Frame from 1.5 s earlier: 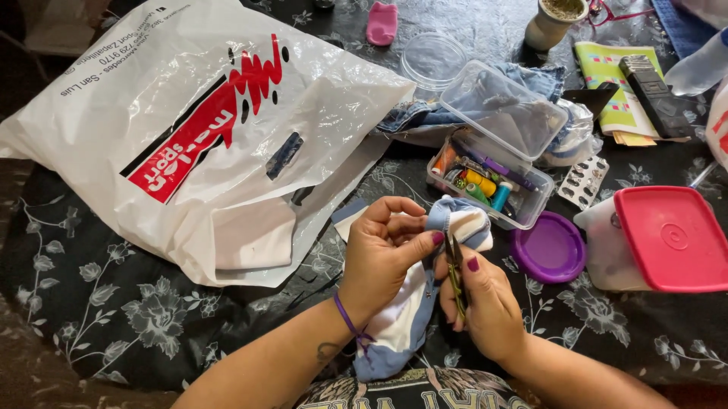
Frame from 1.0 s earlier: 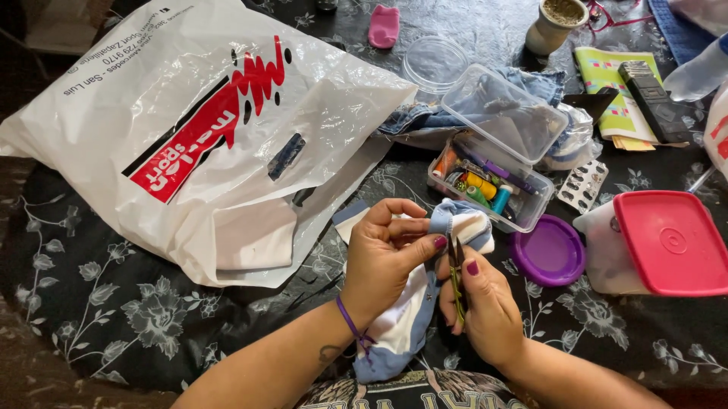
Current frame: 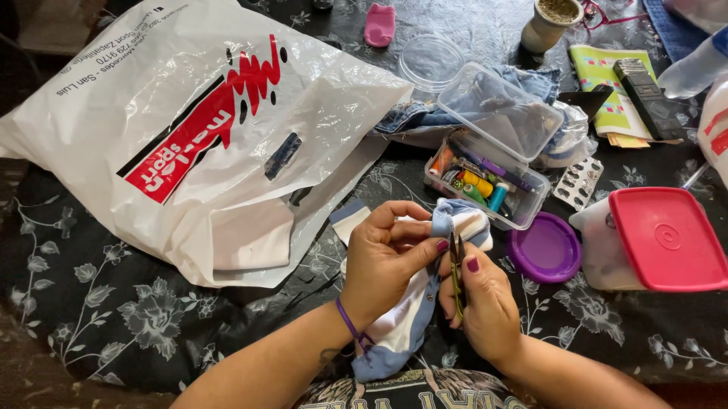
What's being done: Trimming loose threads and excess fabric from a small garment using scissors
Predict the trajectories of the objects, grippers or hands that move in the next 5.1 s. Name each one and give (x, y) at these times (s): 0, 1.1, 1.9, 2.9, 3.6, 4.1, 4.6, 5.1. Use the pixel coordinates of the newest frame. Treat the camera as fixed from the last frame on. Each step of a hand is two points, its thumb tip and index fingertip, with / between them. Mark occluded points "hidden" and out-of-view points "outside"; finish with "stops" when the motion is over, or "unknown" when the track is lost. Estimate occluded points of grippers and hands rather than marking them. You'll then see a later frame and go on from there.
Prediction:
left hand: (444, 244)/(430, 220) (443, 244)/(431, 216) (441, 239)/(428, 207) (444, 241)/(430, 207) (435, 244)/(432, 199) (438, 246)/(431, 192) (438, 247)/(419, 179) (435, 248)/(426, 187)

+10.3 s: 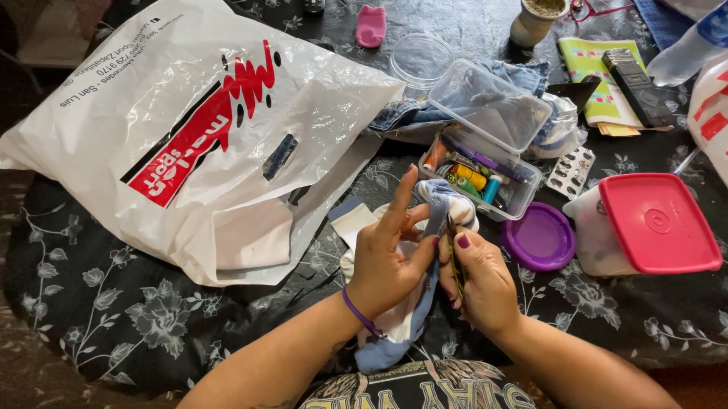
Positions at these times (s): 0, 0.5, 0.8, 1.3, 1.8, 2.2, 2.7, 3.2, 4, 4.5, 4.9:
yellow-green thread snips: (455, 261) (455, 261) (456, 260) (460, 261) (461, 261) (461, 263) (459, 261) (459, 260) (457, 254) (455, 256) (462, 236)
left hand: (431, 239)/(409, 173) (432, 237)/(411, 174) (431, 236)/(412, 175) (431, 242)/(421, 180) (431, 247)/(431, 186) (434, 242)/(407, 173) (433, 242)/(412, 176) (429, 245)/(419, 178) (426, 240)/(437, 189) (421, 244)/(428, 180) (414, 231)/(428, 191)
right hand: (463, 233)/(442, 264) (464, 232)/(443, 262) (465, 230)/(442, 260) (468, 230)/(446, 257) (467, 228)/(449, 257) (467, 235)/(446, 263) (468, 230)/(443, 259) (463, 228)/(443, 258) (464, 222)/(439, 250) (466, 226)/(438, 253) (483, 211)/(442, 222)

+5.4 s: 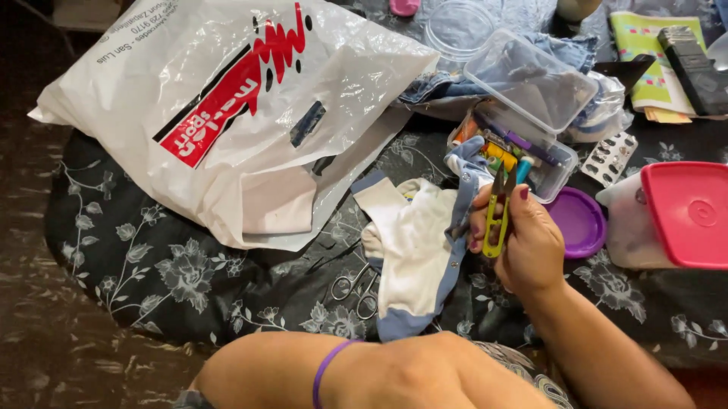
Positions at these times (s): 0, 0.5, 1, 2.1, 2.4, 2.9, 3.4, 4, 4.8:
blue and white baby garment: (421, 250) (428, 250) (438, 238) (445, 238) stops
yellow-green thread snips: (497, 211) (494, 210) (483, 226) (490, 223) (489, 224) (488, 224) (492, 224) stops
left hand: outside (469, 181)/(458, 184) (470, 184)/(478, 169) (476, 188)/(480, 187) (469, 184)/(475, 173) (473, 187)/(477, 177) (474, 188)/(484, 181) (474, 185)/(477, 191) (470, 186)/(477, 178)
right hand: (525, 184)/(478, 200) (518, 183)/(471, 201) (498, 199)/(467, 221) (499, 196)/(477, 224) (498, 198)/(473, 224) (498, 199)/(472, 224) (504, 196)/(474, 221) (503, 195)/(478, 221) (500, 199)/(477, 227)

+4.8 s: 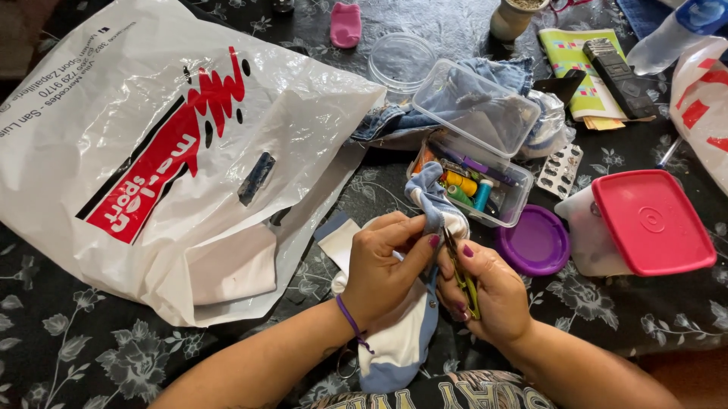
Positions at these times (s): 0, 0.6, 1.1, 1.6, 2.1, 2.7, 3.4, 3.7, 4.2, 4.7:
left hand: (433, 236)/(439, 226) (435, 237)/(440, 225) (436, 237)/(440, 243) (433, 238)/(444, 236) (431, 236)/(439, 223) (432, 239)/(437, 243) (428, 241)/(439, 226) (428, 241)/(440, 228) (432, 241)/(436, 254) (428, 241)/(441, 241)

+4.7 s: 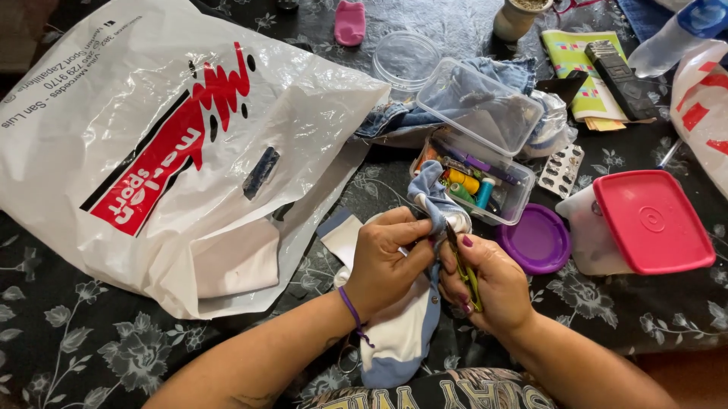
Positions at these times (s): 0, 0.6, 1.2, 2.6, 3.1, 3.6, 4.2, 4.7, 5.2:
left hand: (431, 236)/(443, 237) (427, 238)/(433, 208) (432, 243)/(441, 211) (423, 213)/(432, 216) (427, 221)/(430, 206) (426, 220)/(430, 205) (424, 220)/(425, 215) (434, 234)/(431, 205) (432, 238)/(429, 208)

